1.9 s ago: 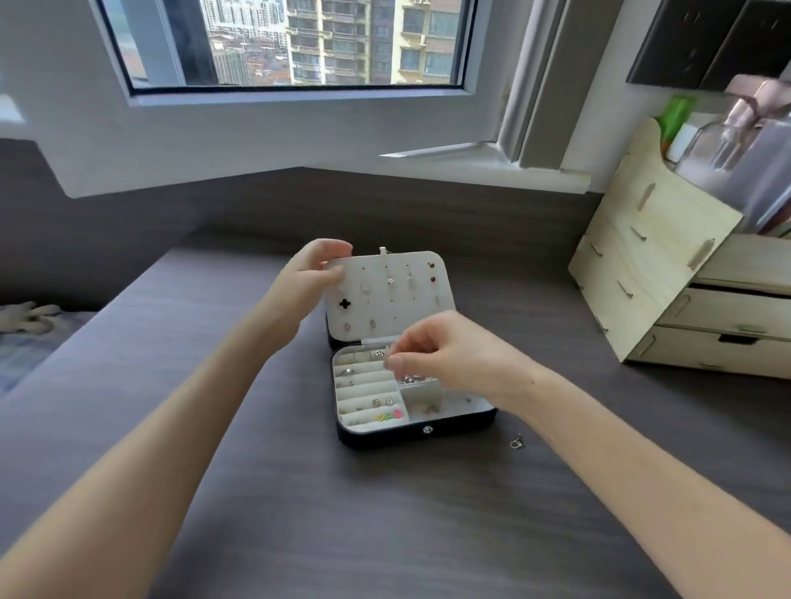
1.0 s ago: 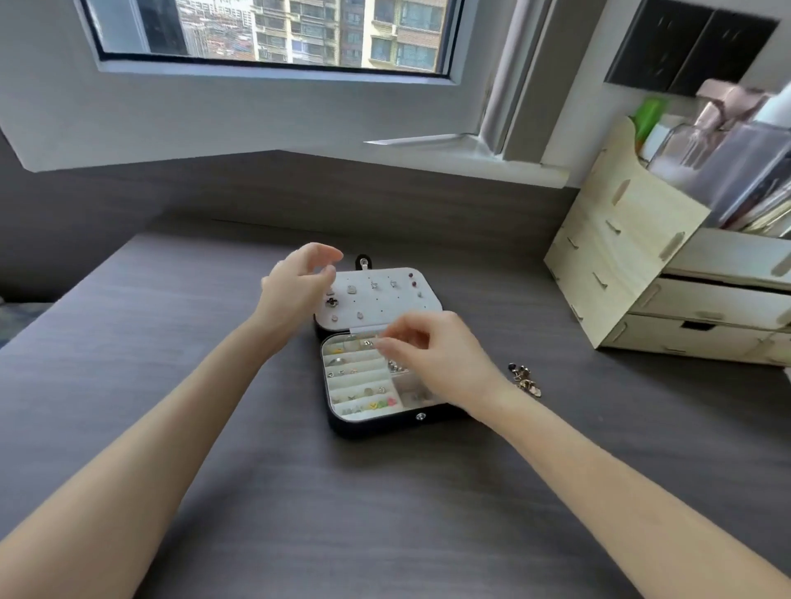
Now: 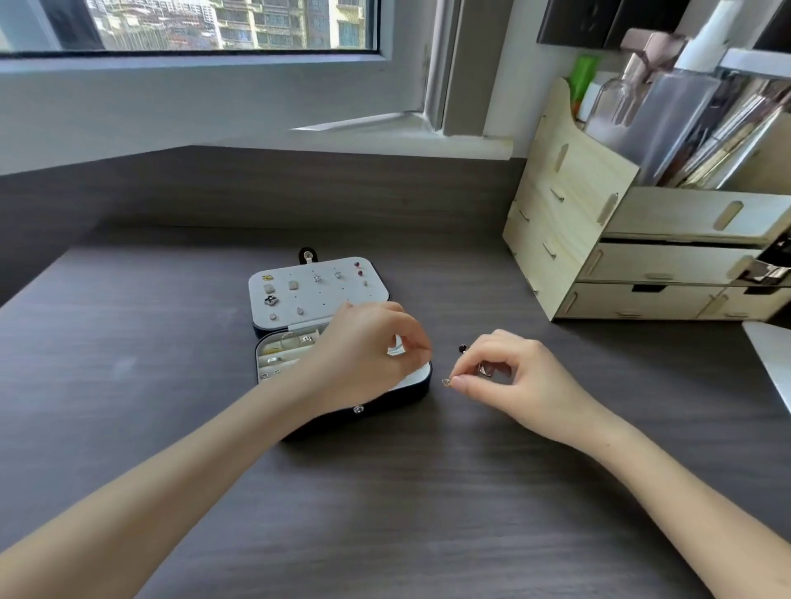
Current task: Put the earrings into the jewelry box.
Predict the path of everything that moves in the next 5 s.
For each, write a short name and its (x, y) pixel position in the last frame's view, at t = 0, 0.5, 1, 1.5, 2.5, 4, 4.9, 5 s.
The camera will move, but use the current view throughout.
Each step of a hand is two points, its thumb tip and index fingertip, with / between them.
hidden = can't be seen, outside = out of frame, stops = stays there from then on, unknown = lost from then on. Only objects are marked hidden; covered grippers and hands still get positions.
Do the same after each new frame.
gold ring-shaped earring: (447, 382) (404, 337) (327, 330) (319, 326) (289, 319) (328, 321) (267, 387) (266, 388)
left hand: (437, 349)/(433, 356) (407, 339)/(401, 345) (327, 339)/(330, 342) (314, 332)/(306, 342) (296, 317)/(291, 327) (327, 325)/(330, 325) (238, 313)/(250, 309) (239, 311)/(253, 308)
right hand: (447, 383)/(453, 385) (401, 336)/(401, 345) (331, 330)/(327, 334) (334, 318)/(331, 318) (287, 314)/(289, 332) (329, 326)/(327, 317) (258, 382)/(280, 381) (258, 382)/(286, 375)

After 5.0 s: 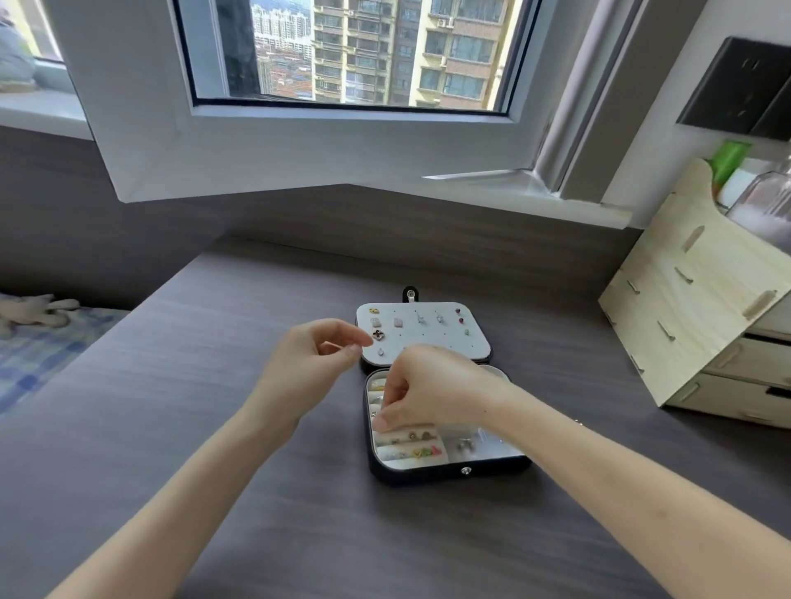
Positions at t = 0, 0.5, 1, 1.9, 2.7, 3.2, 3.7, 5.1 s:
small gold stud earring: hidden hidden (574, 438) (499, 336) (440, 338) (421, 337) (413, 369) (408, 288)
left hand: (359, 344)/(375, 344) (427, 353)/(445, 357) (504, 362)/(529, 369) (501, 331)/(506, 340) (435, 330)/(429, 351) (422, 329)/(419, 350) (411, 358)/(401, 383) (363, 255)/(370, 270)
right hand: (369, 418)/(395, 416) (568, 406)/(565, 415) (580, 442)/(580, 446) (504, 334)/(492, 330) (454, 340)/(452, 349) (420, 341)/(421, 346) (418, 371)/(418, 374) (406, 277)/(411, 285)

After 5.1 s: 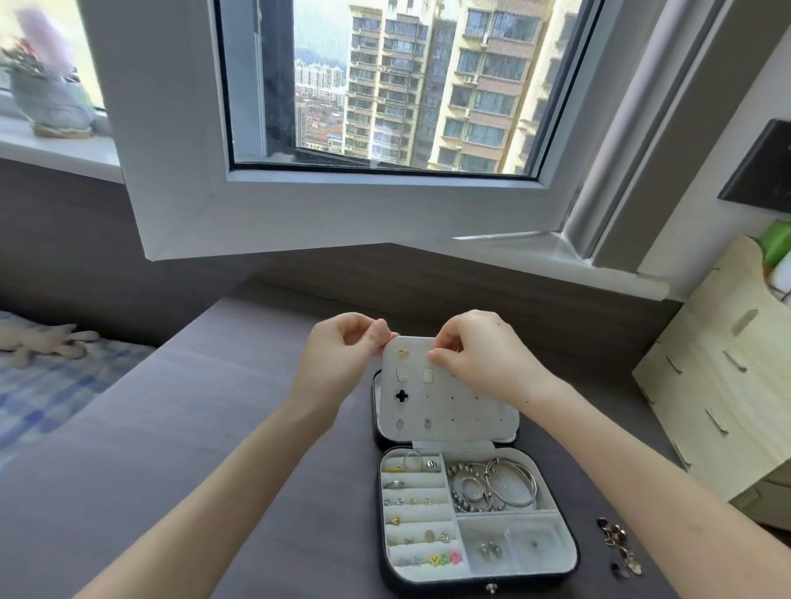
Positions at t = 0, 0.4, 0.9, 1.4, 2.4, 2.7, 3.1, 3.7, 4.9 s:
small gold stud earring: (430, 356) (447, 369) (462, 437) (462, 445) (460, 444) (454, 435) hidden hidden hidden
left hand: (385, 320)/(392, 335) (394, 331)/(403, 352) (465, 412)/(460, 436) (464, 423)/(458, 441) (459, 428)/(439, 434) (461, 424)/(442, 433) (463, 391)/(462, 394) (437, 349)/(435, 326) (452, 368)/(450, 383)
right hand: (429, 344)/(433, 352) (442, 369)/(449, 362) (469, 426)/(475, 426) (473, 434)/(473, 434) (463, 431)/(468, 433) (457, 424)/(464, 424) (451, 387)/(467, 384) (618, 503)/(610, 503) (458, 379)/(458, 378)

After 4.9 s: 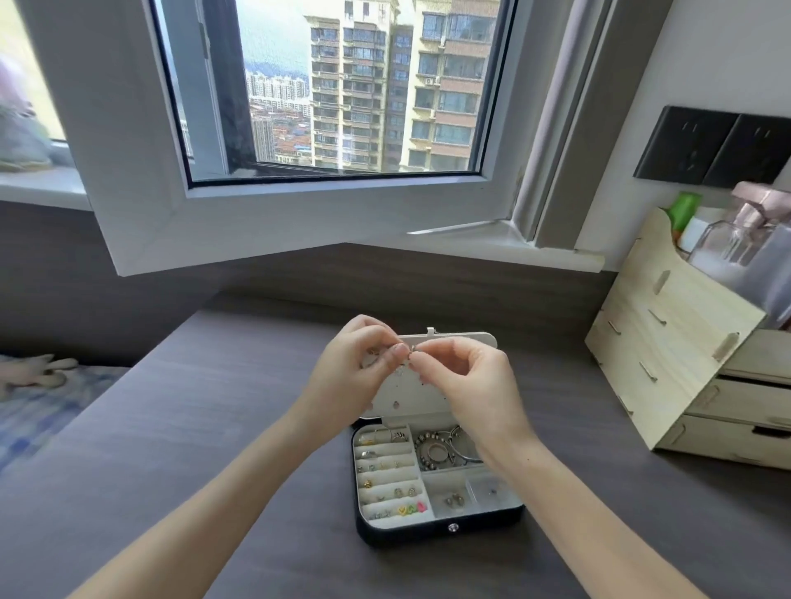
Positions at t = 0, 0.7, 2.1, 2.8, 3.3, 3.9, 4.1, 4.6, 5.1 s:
black clover earring: (409, 352) (403, 351) (395, 386) (394, 406) (399, 420) (399, 420) (399, 417) (397, 408) (392, 384)
left hand: (407, 346)/(406, 359) (412, 343)/(407, 358) (349, 326)/(356, 343) (377, 355)/(376, 371) (406, 394)/(403, 410) (407, 403)/(400, 410) (407, 404)/(403, 405) (394, 341)/(401, 380) (374, 354)/(374, 329)
right hand: (409, 353)/(410, 353) (400, 354)/(405, 351) (401, 380)/(416, 380) (400, 389)/(431, 370) (402, 400)/(444, 406) (402, 397)/(445, 406) (401, 396)/(445, 406) (398, 389)/(435, 371) (521, 392)/(516, 399)

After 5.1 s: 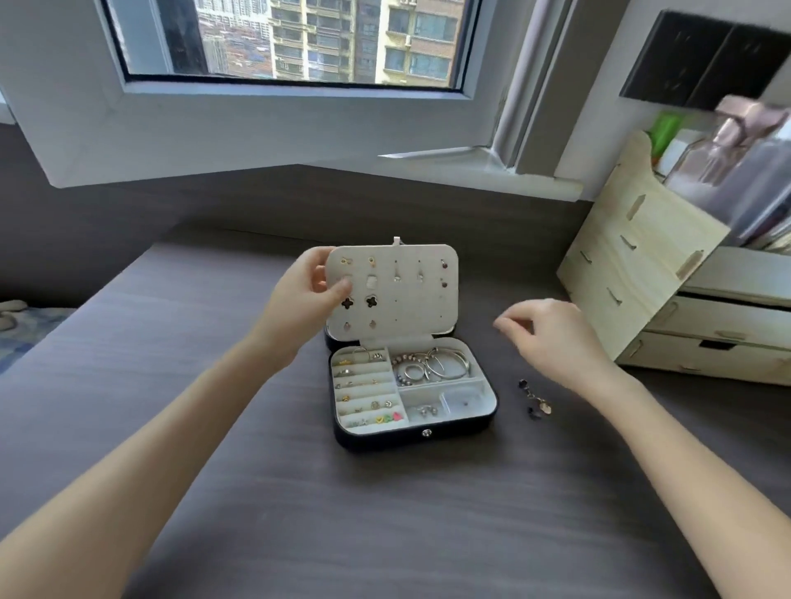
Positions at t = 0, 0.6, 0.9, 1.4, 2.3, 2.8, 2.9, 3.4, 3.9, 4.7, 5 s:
black round stud earring: hidden (520, 385) (482, 325) (368, 282) (401, 301) (403, 306) (402, 305) (403, 319) (408, 342) stops
left hand: (351, 280)/(350, 255) (352, 290)/(336, 239) (358, 286)/(359, 257) (366, 277)/(371, 276) (359, 272)/(363, 277) (331, 257)/(338, 259) (327, 254)/(336, 256) (343, 272)/(347, 292) (394, 314)/(394, 327) (411, 319)/(410, 332) (412, 320)/(412, 333)
right hand: (497, 315)/(491, 323) (516, 371)/(521, 376) (480, 326)/(480, 335) (367, 289)/(363, 291) (399, 301)/(401, 306) (406, 303)/(405, 308) (402, 299)/(403, 304) (398, 315)/(425, 267) (413, 318)/(449, 329) stops

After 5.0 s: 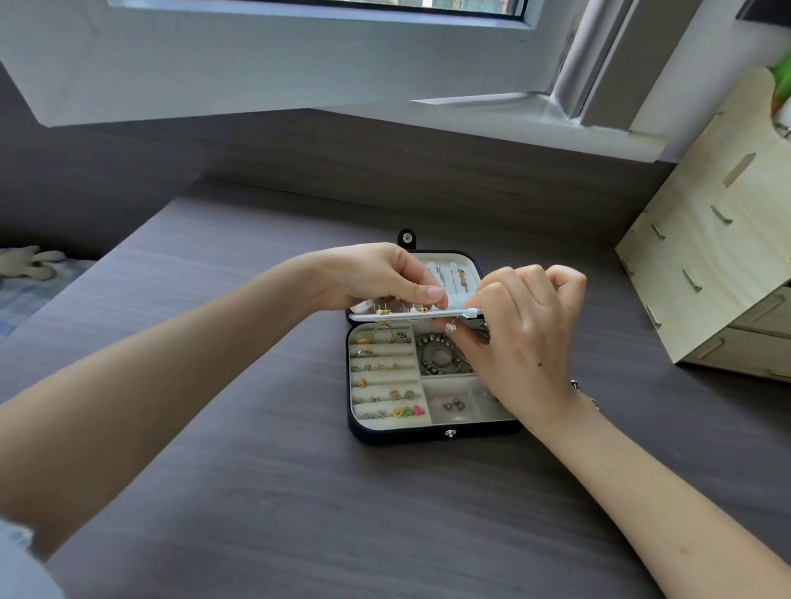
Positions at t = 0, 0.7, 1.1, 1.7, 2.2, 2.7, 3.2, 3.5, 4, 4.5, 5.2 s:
black round stud earring: (440, 317) (442, 316) (441, 316) (441, 315) (441, 317) (439, 315) (433, 297) (427, 279) stops
black round stud earring: hidden hidden hidden hidden hidden hidden hidden hidden (573, 410) (561, 298) (428, 237)
left hand: (442, 297)/(441, 312) (443, 300)/(444, 310) (450, 303)/(450, 310) (439, 300)/(439, 309) (442, 306)/(441, 314) (438, 307)/(436, 313) (443, 216)/(430, 256) (422, 205)/(407, 230) (401, 230)/(416, 200) (437, 239)/(449, 236) (429, 228)/(427, 238)
right hand: (442, 295)/(485, 308) (443, 296)/(485, 307) (445, 292)/(485, 305) (445, 294)/(484, 304) (447, 295)/(486, 307) (445, 293)/(485, 302) (428, 280)/(470, 249) (487, 274)/(511, 235) (597, 413)/(585, 394) (559, 305)/(558, 300) (431, 242)/(422, 232)

